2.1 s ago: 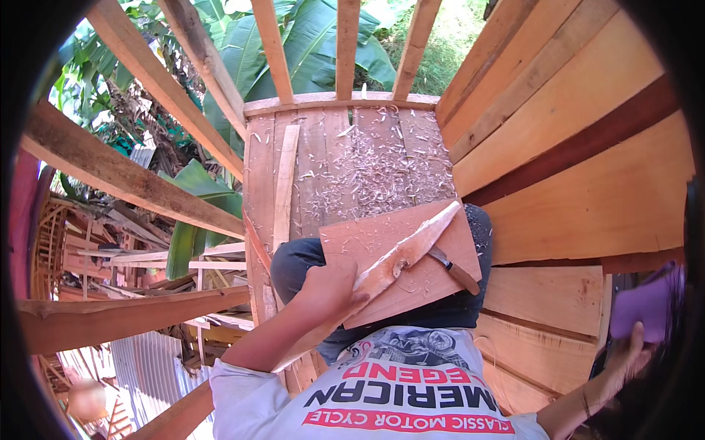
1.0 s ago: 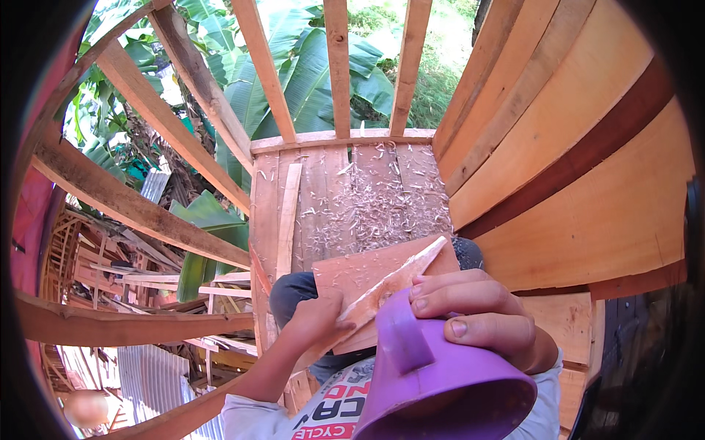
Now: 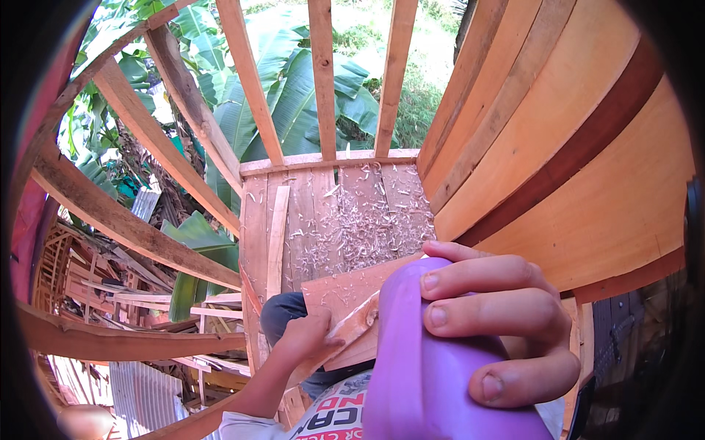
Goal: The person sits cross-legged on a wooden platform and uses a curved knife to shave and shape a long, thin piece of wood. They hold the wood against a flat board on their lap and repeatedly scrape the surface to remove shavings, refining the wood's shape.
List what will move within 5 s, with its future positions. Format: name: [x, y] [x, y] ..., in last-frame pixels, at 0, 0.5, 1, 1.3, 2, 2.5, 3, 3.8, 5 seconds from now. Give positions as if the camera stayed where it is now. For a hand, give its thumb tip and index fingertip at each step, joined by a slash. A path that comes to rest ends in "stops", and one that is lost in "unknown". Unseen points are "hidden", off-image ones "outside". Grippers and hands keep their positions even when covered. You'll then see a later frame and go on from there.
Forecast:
purple plastic mug: [435, 363] [449, 358] [463, 356] [460, 352] [651, 314] hidden hidden hidden hidden
long tapered carved piece of wood: [352, 326] [353, 326] [357, 322] [351, 326] [369, 315] [367, 316] [364, 315] [365, 315] [360, 317]
right hand: [446, 418]/[471, 382] [460, 428]/[485, 403] [467, 425]/[501, 406] [461, 409]/[500, 367] [636, 339]/[657, 322] unknown

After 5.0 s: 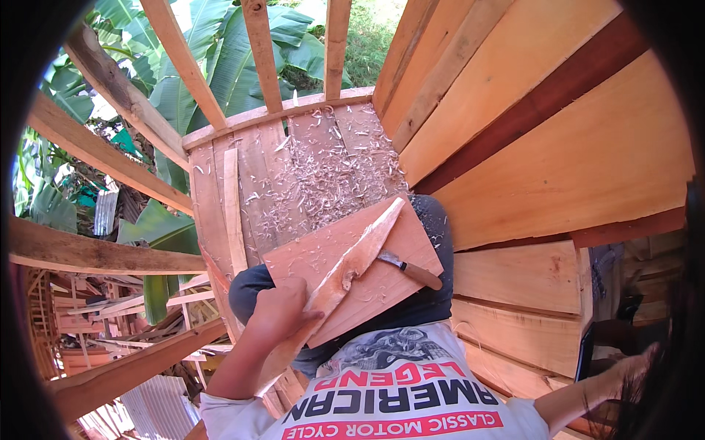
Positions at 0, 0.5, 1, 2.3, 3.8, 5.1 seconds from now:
long tapered carved piece of wood: [339, 279] [344, 281] [339, 298] [340, 300] [340, 304] [337, 306]
curved knife with wooden handle: [403, 265] [408, 267] [413, 270] [418, 244] [400, 252] [436, 224]
left hand: [324, 316]/[300, 295] [324, 338]/[301, 317] [329, 359]/[301, 354] [327, 361]/[306, 357] stops
right hand: [612, 353]/[641, 341] [418, 284]/[421, 263] [421, 290]/[427, 284] [419, 259]/[435, 271] [407, 257]/[425, 266] [435, 238]/[449, 254]

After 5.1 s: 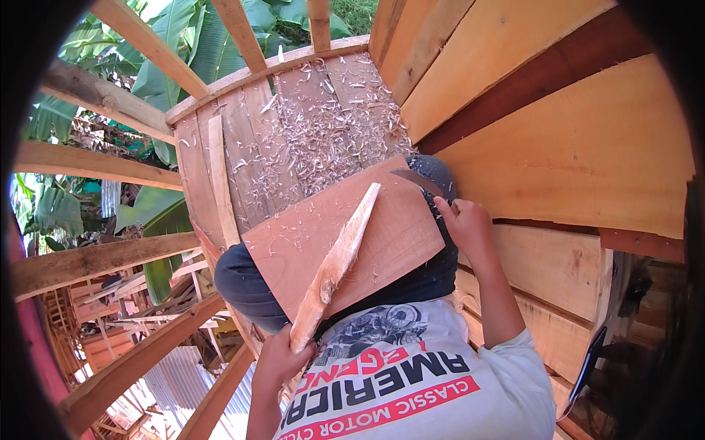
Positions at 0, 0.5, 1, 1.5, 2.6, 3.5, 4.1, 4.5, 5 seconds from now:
long tapered carved piece of wood: [325, 282] [322, 289] [320, 292] [330, 304] [336, 309] [336, 308] [333, 302] [335, 296] [345, 278]
curved knife with wooden handle: [432, 189] [417, 189] [377, 225] [385, 230] [411, 188] [393, 216] [393, 207] [376, 247] [402, 202]
left hand: [313, 345]/[301, 335] [313, 350]/[306, 338] [311, 355]/[311, 354] [318, 362]/[316, 360] [323, 370]/[325, 366] [319, 368]/[321, 368] [317, 360]/[322, 356] [320, 358]/[322, 340] [343, 284]/[344, 272]
right hand: [431, 206]/[448, 222] [419, 207]/[439, 222] [386, 235]/[408, 237] [398, 235]/[423, 244] [416, 208]/[438, 224] [407, 222]/[428, 233] [406, 217]/[427, 226] [388, 251]/[407, 253] [405, 225]/[422, 231]

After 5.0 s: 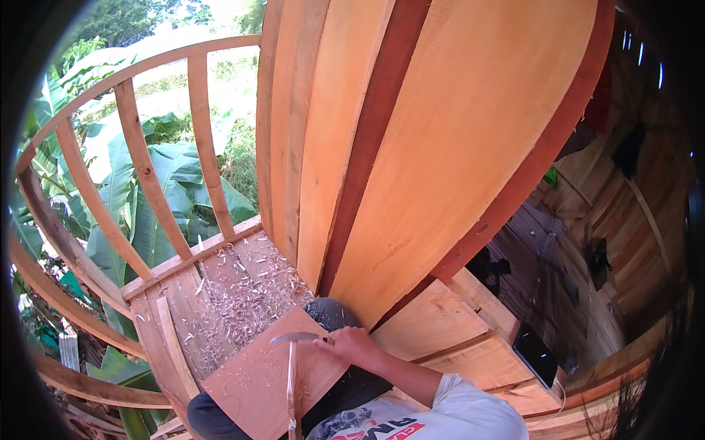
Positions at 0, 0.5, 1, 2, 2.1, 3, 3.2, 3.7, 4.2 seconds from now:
long tapered carved piece of wood: [293, 407] [295, 410] [291, 411] [289, 424] [296, 416] [303, 419] [305, 420] [307, 429] [305, 433]
curved knife with wooden handle: [308, 337] [305, 346] [304, 350] [296, 374] [310, 345] [320, 330] [313, 362] [311, 349] [326, 307]
left hand: [292, 410]/[292, 404] [293, 416]/[295, 411] [295, 419]/[299, 417] outside outside outside outside outside outside
right hand: [316, 351]/[336, 352] [315, 355]/[334, 354] [316, 358]/[332, 357] [309, 377]/[326, 371] [315, 363]/[332, 360] [327, 344]/[347, 347] [326, 362]/[348, 362] [320, 353]/[341, 351] [328, 326]/[349, 330]

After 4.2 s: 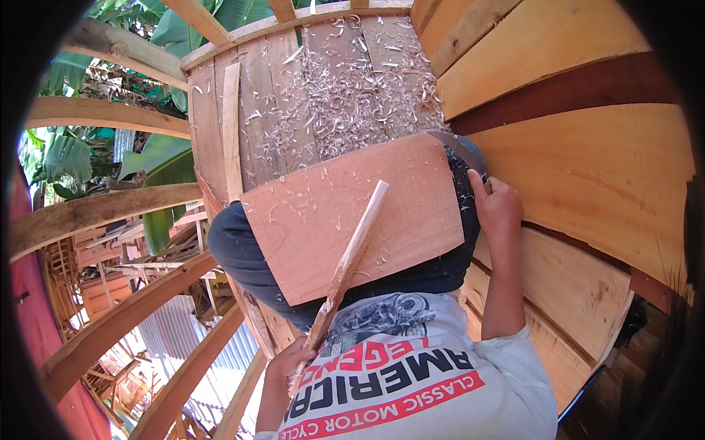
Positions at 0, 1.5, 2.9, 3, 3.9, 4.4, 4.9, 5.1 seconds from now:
long tapered carved piece of wood: [342, 279] [343, 294] [338, 295] [341, 296] [335, 288] [331, 226] [334, 215] [333, 218]
curved knife with wooden handle: [467, 156] [388, 217] [389, 222] [419, 171] [381, 227] [390, 190] [403, 185] [405, 184]
left hand: [313, 349]/[319, 342] [324, 355]/[318, 339] [325, 355]/[321, 341] [325, 356]/[320, 342] [326, 353]/[314, 335] [317, 307]/[286, 304] [310, 293]/[271, 277] [304, 298]/[264, 279]
right hand: [457, 182]/[475, 201] [400, 222]/[434, 226] [400, 225]/[432, 230] [419, 196]/[447, 209] [388, 239]/[417, 243] [393, 210]/[412, 213] [404, 198]/[423, 206] [405, 197]/[423, 206]

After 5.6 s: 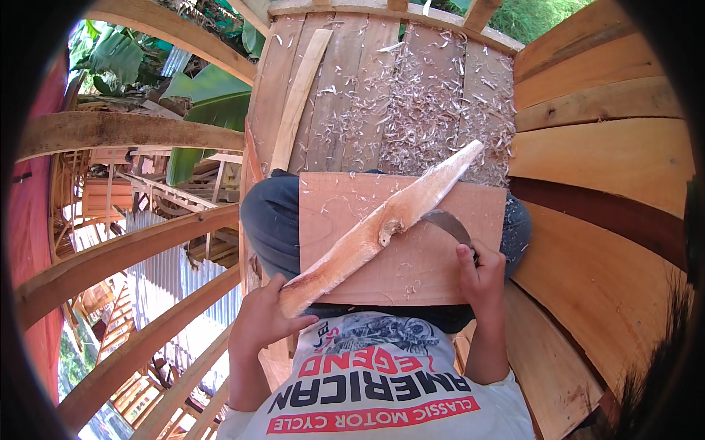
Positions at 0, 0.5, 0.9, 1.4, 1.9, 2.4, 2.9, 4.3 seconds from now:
long tapered carved piece of wood: [382, 225] [405, 193] [435, 192] [431, 186] [442, 193] [447, 200] [449, 188] [365, 111]
curved knife with wooden handle: [458, 231] [443, 251] [434, 261] [426, 265] [463, 240] [456, 243] [448, 258] [461, 248]
left hand: [313, 323]/[289, 287] [357, 312]/[338, 277] [381, 314]/[356, 276] [381, 312]/[353, 278] [378, 316]/[352, 287] [382, 320]/[357, 291] [381, 312]/[353, 282] [346, 142]/[413, 156]
right hand: [457, 244]/[467, 257] [440, 264]/[453, 273] [429, 270]/[456, 273] [426, 273]/[458, 275] [451, 252]/[480, 263] [448, 256]/[479, 264] [450, 261]/[482, 267] [433, 285]/[430, 285]

